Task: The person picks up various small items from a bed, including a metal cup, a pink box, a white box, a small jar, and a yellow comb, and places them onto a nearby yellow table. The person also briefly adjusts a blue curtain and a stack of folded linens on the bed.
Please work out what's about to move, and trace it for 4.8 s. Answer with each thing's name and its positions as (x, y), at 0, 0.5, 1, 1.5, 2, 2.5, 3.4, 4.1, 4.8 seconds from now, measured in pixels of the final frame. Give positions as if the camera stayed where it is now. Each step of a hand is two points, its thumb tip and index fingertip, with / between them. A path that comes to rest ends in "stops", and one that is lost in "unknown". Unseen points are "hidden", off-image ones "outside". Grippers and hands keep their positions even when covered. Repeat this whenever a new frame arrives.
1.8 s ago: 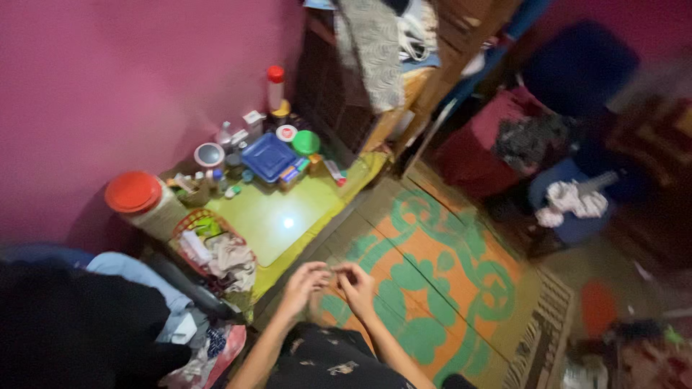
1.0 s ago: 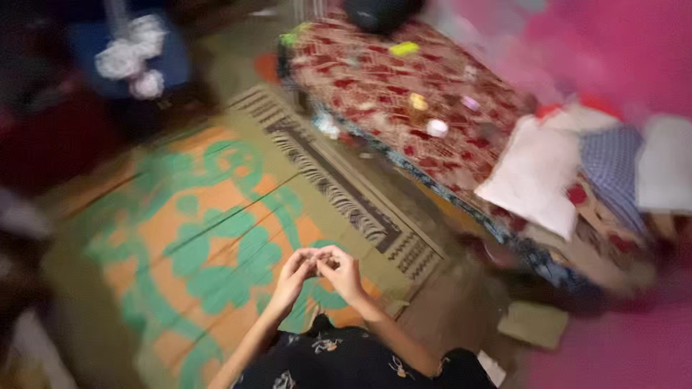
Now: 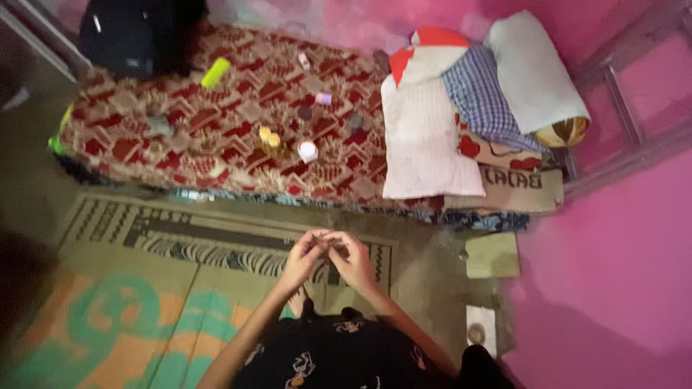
metal cup: (356, 121) (356, 121) (356, 121) (356, 121) (356, 121) (356, 121) (281, 144) (423, 273) outside
left hand: (322, 243)/(327, 233) (327, 188)/(321, 162) (336, 168)/(330, 134) (334, 163)/(326, 129) (297, 175)/(283, 148) (318, 144)/(300, 126) (294, 160)/(271, 170) (421, 303)/(374, 308) outside
right hand: (328, 246)/(327, 236) (331, 185)/(334, 164) (338, 163)/(342, 140) (338, 160)/(339, 143) (312, 158)/(313, 144) (345, 132)/(354, 110) (294, 156)/(267, 136) (433, 257)/(423, 293) outside

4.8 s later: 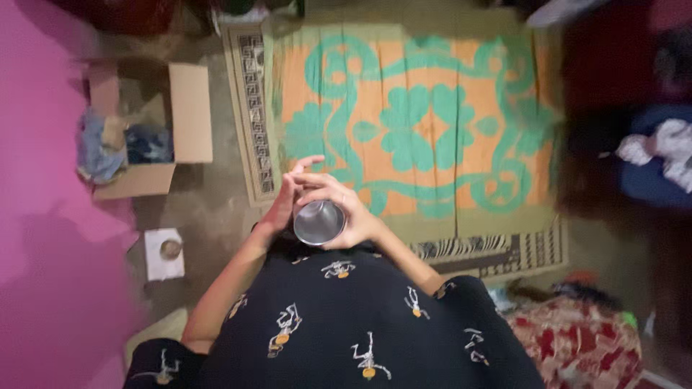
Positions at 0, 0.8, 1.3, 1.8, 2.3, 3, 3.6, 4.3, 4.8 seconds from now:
metal cup: (319, 221) outside outside outside outside outside outside hidden hidden
left hand: (282, 173)/(320, 157) outside outside outside outside outside outside (395, 9)/(395, 26) (406, 121)/(401, 135)
right hand: (318, 247)/(303, 202) outside outside outside outside outside outside outside (402, 107)/(407, 116)

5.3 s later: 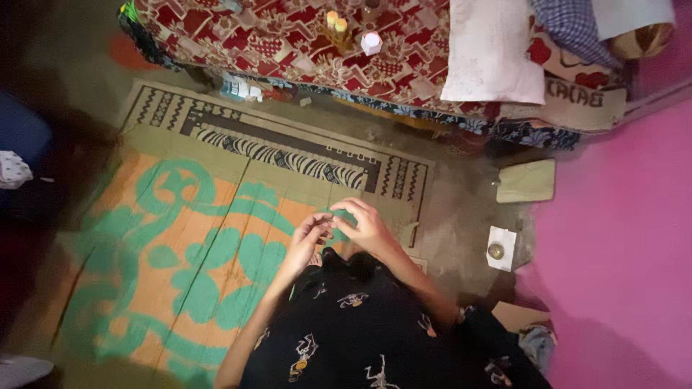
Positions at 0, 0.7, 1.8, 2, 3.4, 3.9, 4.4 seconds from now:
small pink and purple box: outside outside outside outside outside outside (347, 10)
left hand: (322, 224)/(329, 217) (317, 114)/(321, 108) outside outside outside outside (333, 14)/(337, 10)
right hand: (335, 220)/(335, 208) (336, 94)/(335, 84) outside outside outside outside outside

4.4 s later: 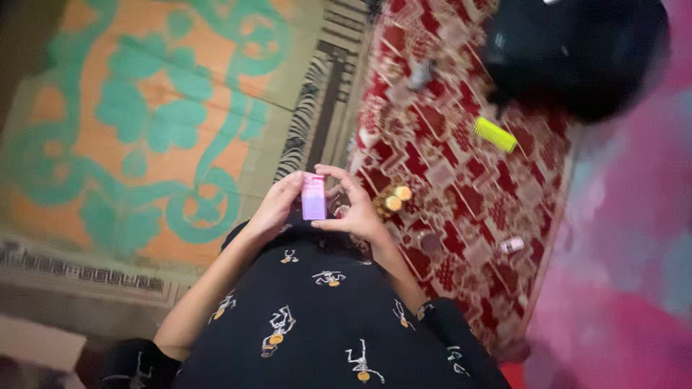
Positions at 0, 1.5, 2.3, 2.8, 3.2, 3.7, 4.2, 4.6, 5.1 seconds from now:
small pink and purple box: (314, 197) outside outside outside outside outside outside outside outside
left hand: (298, 175)/(317, 183) outside outside outside outside outside outside outside outside
right hand: (315, 225)/(319, 171) outside outside outside outside outside outside outside outside

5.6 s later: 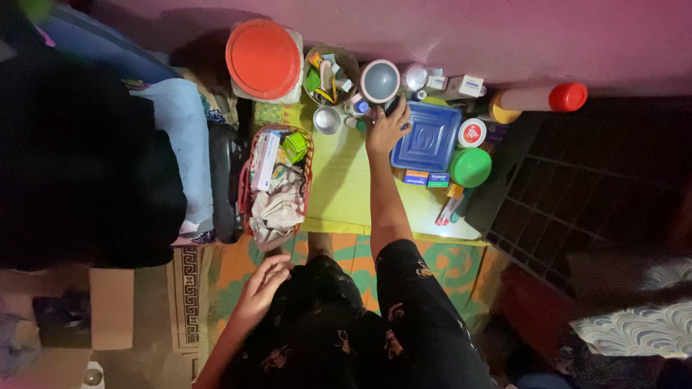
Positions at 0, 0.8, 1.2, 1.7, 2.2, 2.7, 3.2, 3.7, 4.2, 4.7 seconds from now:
left hand: (284, 273)/(288, 259) (283, 274)/(284, 259) (281, 274)/(283, 259) (281, 275)/(283, 260) (277, 274)/(274, 252) (311, 335)/(319, 320) outside outside outside outside
right hand: (369, 118)/(376, 108) (369, 124)/(383, 120) (357, 130)/(368, 112) (359, 132)/(366, 118) (333, 212)/(334, 198) (305, 344)/(316, 338) outside outside outside outside

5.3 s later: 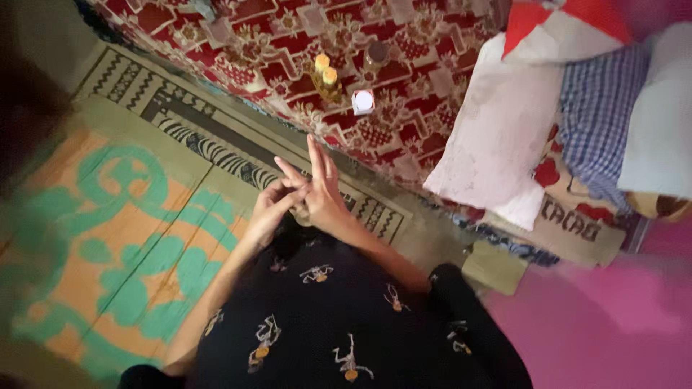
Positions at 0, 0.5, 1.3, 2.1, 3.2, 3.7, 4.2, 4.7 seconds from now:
left hand: (301, 194)/(305, 184) (308, 115)/(314, 114) (305, 78)/(310, 77) (290, 102)/(290, 98) outside outside outside outside
right hand: (294, 195)/(279, 163) (297, 119)/(300, 69) outside outside outside outside outside outside

